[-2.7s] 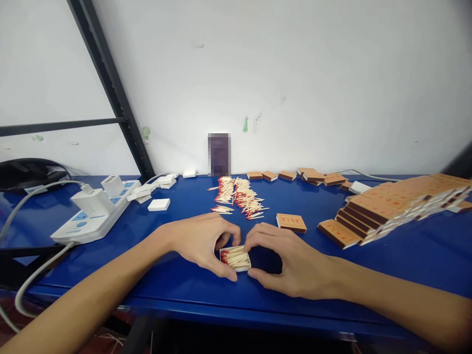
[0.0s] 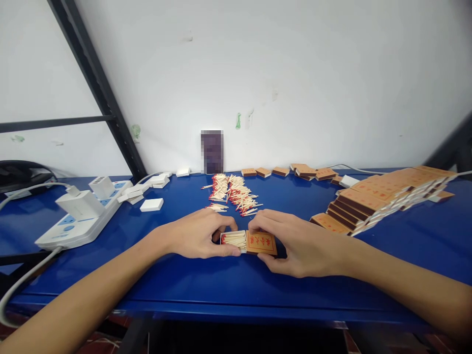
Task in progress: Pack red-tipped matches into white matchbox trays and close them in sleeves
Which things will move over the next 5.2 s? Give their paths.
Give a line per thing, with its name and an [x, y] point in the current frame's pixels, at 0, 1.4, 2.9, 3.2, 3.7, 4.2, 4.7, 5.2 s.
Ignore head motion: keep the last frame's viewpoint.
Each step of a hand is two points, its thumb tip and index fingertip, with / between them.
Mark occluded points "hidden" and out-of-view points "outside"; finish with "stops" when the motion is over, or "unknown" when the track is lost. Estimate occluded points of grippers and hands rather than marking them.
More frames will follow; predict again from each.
orange matchbox sleeve: [261, 243] [259, 244] [254, 247] [253, 248] [250, 248] [266, 239] [335, 223] [326, 222]
left hand: [242, 257]/[234, 243] [244, 250]/[243, 240] [242, 245]/[246, 234] [239, 243]/[246, 233] [236, 256]/[246, 231] [237, 250]/[245, 233] [239, 241]/[240, 237] [168, 186]/[163, 186]
right hand: [267, 255]/[254, 243] [260, 257]/[259, 246] [254, 262]/[245, 248] [254, 262]/[246, 249] [251, 264]/[245, 249] [270, 250]/[256, 244] [342, 232]/[333, 225] [313, 221]/[320, 223]

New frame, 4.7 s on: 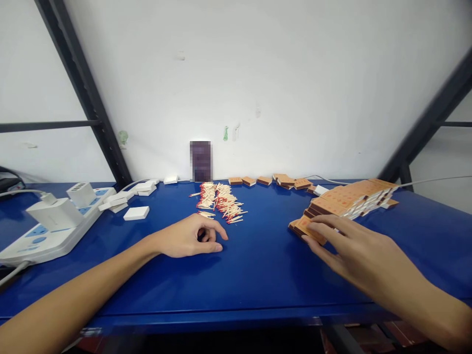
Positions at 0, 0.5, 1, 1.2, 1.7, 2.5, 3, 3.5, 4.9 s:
orange matchbox sleeve: [308, 228] [301, 228] stops
empty white matchbox tray: [136, 212] [136, 212] [145, 213] [179, 219] [212, 248] [203, 256] stops
orange matchbox sleeve: [235, 181] [235, 181] [233, 180] [233, 181] [248, 194] [253, 206] [258, 216] stops
left hand: [224, 248]/[226, 244] [155, 194]/[150, 194] [156, 214]/[156, 208] [186, 218]/[191, 209] [207, 258]/[213, 234] [193, 216]/[195, 212] [187, 205]/[179, 214] [203, 268]/[201, 247] [197, 209]/[203, 208]
right hand: [314, 237]/[308, 230] [291, 227]/[297, 229] [241, 186]/[235, 182] [238, 187]/[230, 181] [254, 200]/[240, 192] [226, 222]/[224, 219] [204, 215]/[203, 215] [210, 199]/[205, 203] [204, 196]/[203, 197]

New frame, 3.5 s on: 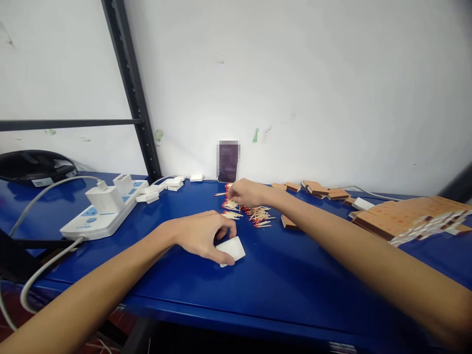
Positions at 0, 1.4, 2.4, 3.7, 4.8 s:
left hand: [234, 267]/[229, 245] [223, 207]/[228, 207] [227, 215]/[225, 206] [233, 219]/[232, 204] [233, 218]/[231, 204]
right hand: [236, 198]/[230, 202] [231, 195]/[229, 196] [232, 202]/[237, 203] [243, 205]/[241, 207] [239, 196]/[236, 196]

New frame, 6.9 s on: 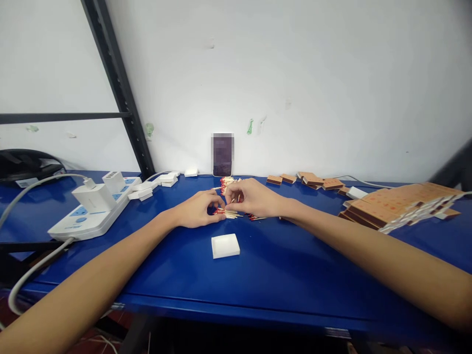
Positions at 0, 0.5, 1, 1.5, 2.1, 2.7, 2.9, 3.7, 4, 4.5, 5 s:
empty white matchbox tray: [225, 246] [225, 246] [225, 246] [225, 246] [225, 246] [225, 246] [225, 246] [225, 246] [225, 246] [227, 249] [237, 261]
small bunch of red-tipped matches: [228, 212] [229, 217] [232, 222] [240, 226] stops
left hand: [227, 217]/[225, 212] [228, 222]/[227, 216] [229, 226]/[229, 220] [237, 225]/[238, 221] [236, 216]/[246, 218] [234, 216]/[241, 215] [234, 218]/[241, 217] [234, 213]/[242, 219] [232, 217]/[238, 220] [233, 269]/[225, 254] [239, 213]/[230, 223]
right hand: [230, 207]/[230, 207] [252, 202]/[252, 203] [264, 220]/[259, 220] [261, 218]/[255, 216] [257, 219]/[250, 218] [256, 219]/[253, 221] [256, 217]/[251, 218] [243, 230]/[242, 230] [249, 228]/[247, 231] [258, 239]/[259, 241] [255, 241]/[258, 245]

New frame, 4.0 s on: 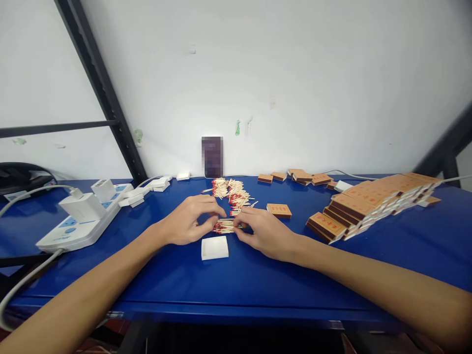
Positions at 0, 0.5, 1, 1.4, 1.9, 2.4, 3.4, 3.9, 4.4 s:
empty white matchbox tray: [215, 248] [216, 251] [227, 262] stops
small bunch of red-tipped matches: [224, 226] [230, 227] [227, 225] [227, 225] [230, 226] [230, 223] stops
left hand: [219, 219]/[226, 222] [222, 270]/[214, 256] [226, 215]/[218, 225] [212, 202]/[209, 211] [218, 230]/[221, 233] [223, 229]/[221, 233] [228, 235]/[226, 239] stops
right hand: [238, 228]/[237, 232] [248, 238]/[248, 241] [244, 241]/[247, 244] [243, 247]/[246, 252] [244, 233]/[239, 238] [245, 231]/[239, 235] [240, 233]/[243, 238] [244, 233]/[237, 238] [244, 234]/[243, 241]

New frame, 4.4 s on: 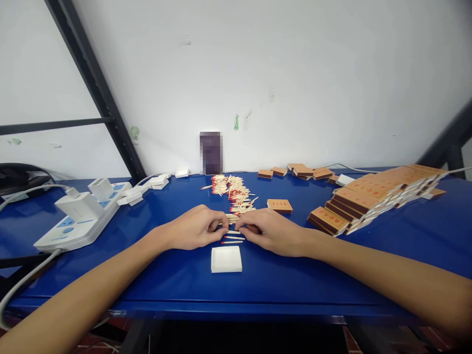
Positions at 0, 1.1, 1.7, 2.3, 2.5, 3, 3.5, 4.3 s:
left hand: [226, 232]/[225, 237] [226, 225]/[224, 229] [219, 223]/[219, 223] [221, 223]/[220, 224] [226, 228]/[224, 229] [218, 224]/[220, 225] [220, 226]/[218, 229] [222, 223]/[224, 224]
right hand: [244, 231]/[243, 238] [250, 226]/[239, 229] [244, 230]/[242, 233] [240, 227]/[242, 231] [240, 227]/[239, 228] [243, 232]/[241, 238] [246, 225]/[237, 228] [245, 226]/[234, 227]

